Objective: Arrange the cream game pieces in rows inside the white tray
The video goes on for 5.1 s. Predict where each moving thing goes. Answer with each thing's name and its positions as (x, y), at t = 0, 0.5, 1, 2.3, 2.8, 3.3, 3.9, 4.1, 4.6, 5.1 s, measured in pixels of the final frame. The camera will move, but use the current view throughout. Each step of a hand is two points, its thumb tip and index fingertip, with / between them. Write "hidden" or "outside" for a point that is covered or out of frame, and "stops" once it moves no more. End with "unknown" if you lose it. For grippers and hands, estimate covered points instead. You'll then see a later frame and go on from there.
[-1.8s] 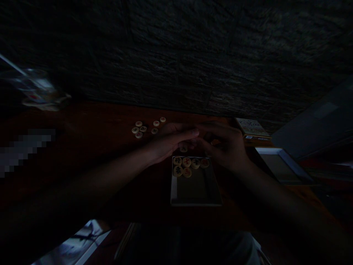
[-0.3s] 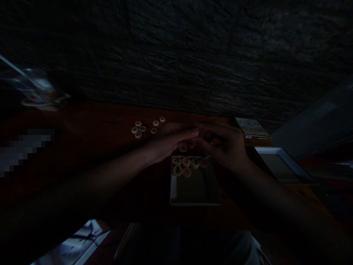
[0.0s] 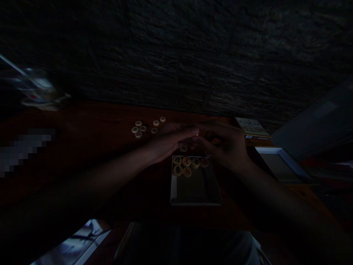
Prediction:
left hand: (200, 129)/(200, 133) (201, 130)/(201, 134) (201, 130)/(202, 133) (202, 131)/(202, 132) (202, 133)/(202, 131) (203, 134)/(203, 131) (202, 134)/(202, 133) (202, 136)/(202, 132) stops

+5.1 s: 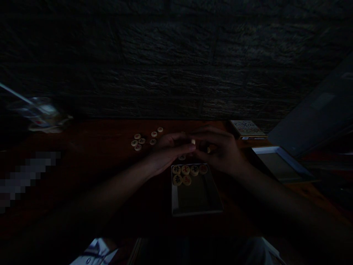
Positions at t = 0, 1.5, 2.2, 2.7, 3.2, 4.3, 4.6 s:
left hand: (198, 146)/(197, 140) (194, 142)/(196, 135) (193, 139)/(195, 134) (195, 147)/(198, 135) (195, 146)/(198, 134) (194, 142)/(189, 130) (192, 140)/(189, 129)
right hand: (192, 151)/(188, 139) (190, 142)/(192, 142) (188, 147)/(191, 141) (189, 142)/(192, 145) (191, 143)/(193, 145) (191, 144)/(190, 136) (192, 147)/(192, 138)

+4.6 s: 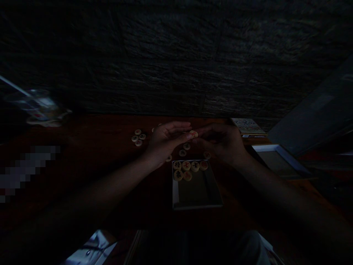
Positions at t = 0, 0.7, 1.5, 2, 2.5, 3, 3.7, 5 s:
cream round game piece with red character: (194, 135) (197, 167) (191, 172) (187, 175) stops
left hand: (194, 135)/(190, 125) (185, 127)/(187, 125) (184, 127)/(188, 128) (166, 115)/(171, 118) (143, 80)/(152, 84) (156, 94)/(161, 99) (154, 127)/(161, 127) (179, 132)/(177, 129)
right hand: (194, 143)/(193, 134) (197, 169)/(191, 165) (192, 178)/(185, 183) (215, 126)/(216, 134) (210, 134)/(205, 134) (209, 134)/(203, 135) (202, 123)/(198, 127) (189, 133)/(185, 133)

